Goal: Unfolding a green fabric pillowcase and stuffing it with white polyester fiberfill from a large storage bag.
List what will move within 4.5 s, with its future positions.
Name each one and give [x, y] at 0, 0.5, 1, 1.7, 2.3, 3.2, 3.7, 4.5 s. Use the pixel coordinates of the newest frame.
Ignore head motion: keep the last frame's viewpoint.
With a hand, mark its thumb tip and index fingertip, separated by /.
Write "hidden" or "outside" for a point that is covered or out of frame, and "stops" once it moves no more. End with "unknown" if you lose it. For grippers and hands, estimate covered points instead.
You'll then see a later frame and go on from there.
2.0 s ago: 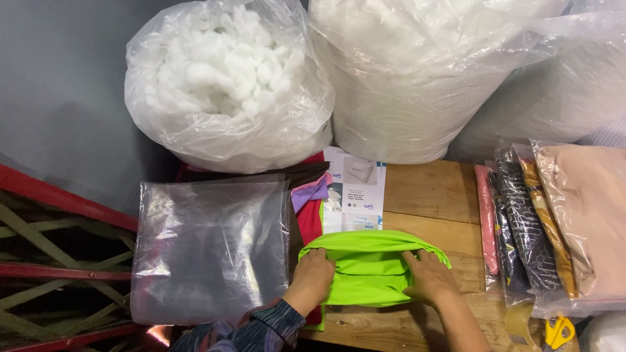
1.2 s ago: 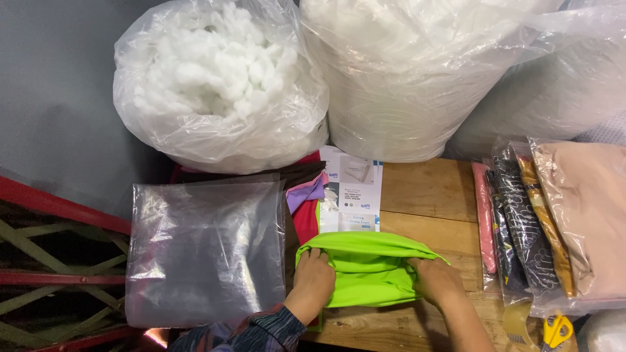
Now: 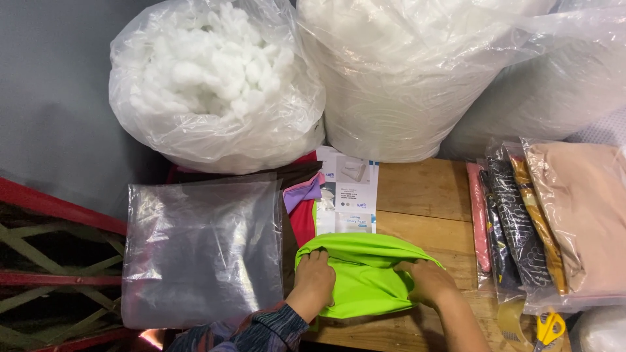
left hand: [331, 303]/[324, 278] [325, 283]/[337, 269] [333, 276]/[342, 274] [344, 289]/[346, 283] [332, 292]/[353, 268] [339, 267]/[344, 256] [335, 251]/[339, 248] [314, 266]/[319, 271]
right hand: [415, 297]/[395, 268] [404, 288]/[388, 256] [411, 273]/[404, 255] [397, 284]/[388, 262] [402, 280]/[398, 266] [385, 296]/[373, 265] [388, 278]/[380, 264] [348, 293]/[345, 277]

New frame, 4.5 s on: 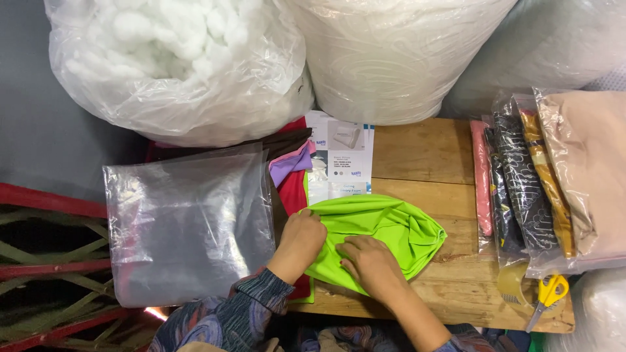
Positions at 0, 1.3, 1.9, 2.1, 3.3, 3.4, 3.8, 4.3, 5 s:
left hand: [307, 237]/[313, 242] [314, 243]/[316, 250] [307, 246]/[310, 250] [319, 241]/[322, 241] [317, 235]/[320, 233] stops
right hand: [342, 263]/[338, 247] [406, 253]/[404, 230] [410, 259]/[414, 234] [405, 253]/[406, 234] [402, 265]/[399, 228] [402, 267]/[400, 229] [400, 239]/[395, 227] [394, 228]/[396, 229] [395, 228]/[397, 232]

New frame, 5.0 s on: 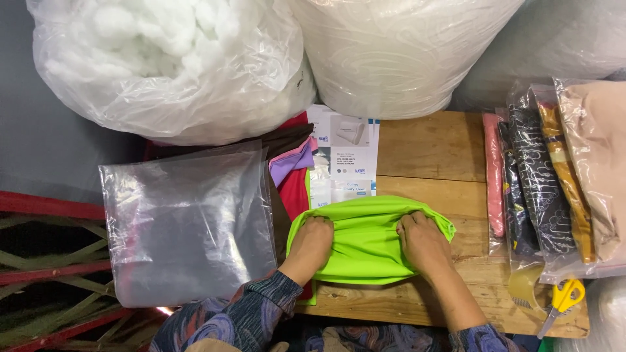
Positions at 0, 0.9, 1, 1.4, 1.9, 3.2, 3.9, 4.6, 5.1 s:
green fabric pillowcase: [368, 240] [370, 239] [370, 239] [369, 239] [369, 237] [383, 252] stops
handful of white fiberfill: hidden hidden hidden hidden hidden hidden hidden [159, 2] outside
left hand: [319, 238]/[325, 233] [328, 240]/[337, 232] [327, 243]/[338, 234] [321, 250]/[332, 234] [333, 249]/[337, 245] [317, 256]/[324, 246] [228, 154]/[222, 126] [163, 34]/outside [123, 18]/outside
right hand: [400, 228]/[403, 232] [398, 239]/[396, 229] [399, 251]/[392, 224] [401, 263]/[395, 217] [389, 261]/[383, 222] [335, 245]/[330, 223] [252, 146]/[232, 110] [176, 17]/outside outside

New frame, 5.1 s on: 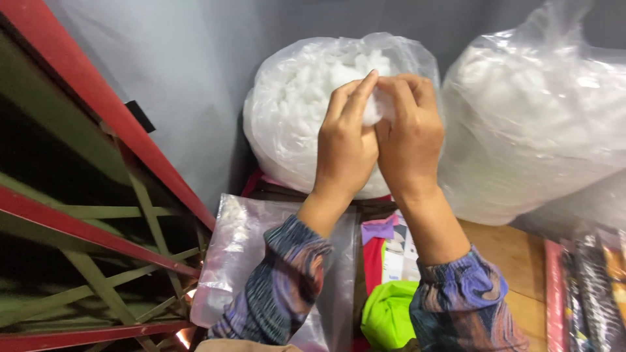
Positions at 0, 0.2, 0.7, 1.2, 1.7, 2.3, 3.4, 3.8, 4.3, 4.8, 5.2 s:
handful of white fiberfill: [377, 106] [394, 145] [447, 280] [432, 290] [417, 283] [434, 317] [436, 308] [425, 306] [440, 318] [448, 337] [444, 337]
left hand: [373, 119]/[373, 72] [385, 154]/[399, 107] [447, 293]/[446, 253] [429, 276]/[432, 268] [416, 276]/[414, 276] [443, 338]/[443, 286] [444, 306]/[443, 293] [434, 305]/[432, 292] [438, 314]/[433, 301] [458, 350]/[459, 321] [450, 349]/[449, 328]
right hand: [393, 107]/[377, 86] [412, 147]/[402, 121] [446, 292]/[450, 259] [443, 300]/[440, 268] [430, 290]/[428, 264] [446, 332]/[439, 300] [447, 322]/[451, 313] [448, 320]/[449, 302] [495, 317]/[508, 307] [470, 304]/[481, 297] [478, 312]/[490, 301]

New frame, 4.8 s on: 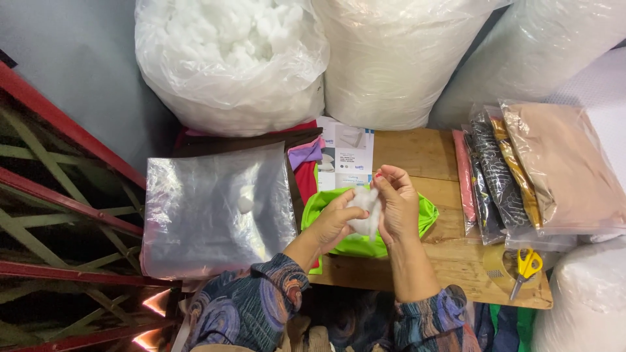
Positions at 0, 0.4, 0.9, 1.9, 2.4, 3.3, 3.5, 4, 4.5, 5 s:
handful of white fiberfill: [365, 208] [360, 207] [356, 206] [358, 204] [360, 198] [357, 201] [353, 202] [350, 196] stops
left hand: [372, 214]/[373, 194] [366, 215]/[364, 200] [361, 211]/[359, 191] [357, 208]/[357, 182] [352, 194]/[350, 183] [356, 201]/[352, 189] [352, 202]/[351, 190] [347, 197]/[348, 186] stops
right hand: [376, 175]/[385, 169] [380, 176]/[389, 166] [367, 205]/[370, 188] [390, 192]/[389, 185] [393, 196]/[392, 186] [380, 212]/[380, 201] [354, 236]/[360, 224] [354, 236]/[353, 222] [356, 235]/[352, 221] [355, 234]/[353, 227]

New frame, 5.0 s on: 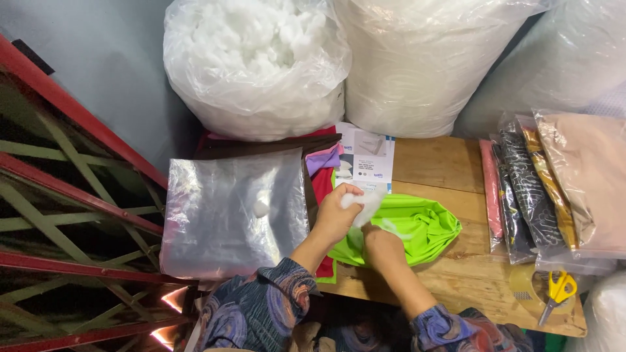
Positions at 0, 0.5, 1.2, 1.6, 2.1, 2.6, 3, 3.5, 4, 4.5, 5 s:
handful of white fiberfill: [365, 204] [374, 218] [369, 207] [380, 224] [377, 225] [377, 217] [371, 221] [380, 223] [383, 226] [384, 229] [385, 233]
left hand: [361, 207]/[362, 195] [371, 210]/[375, 200] [372, 217]/[369, 202] [380, 231]/[385, 204] [371, 229]/[376, 210] [361, 217]/[362, 207] [365, 229]/[373, 201] [370, 216]/[371, 210] [369, 211]/[370, 210] [364, 223]/[373, 210] [377, 240]/[378, 229]
right hand: [369, 243]/[366, 235] [389, 218]/[385, 204] [415, 223]/[416, 205] [396, 224]/[394, 215] [400, 220]/[396, 218] [411, 210]/[406, 207] [381, 225]/[376, 214] [399, 221]/[398, 213] [409, 221]/[408, 213] [406, 226]/[403, 217] [404, 238]/[396, 226]

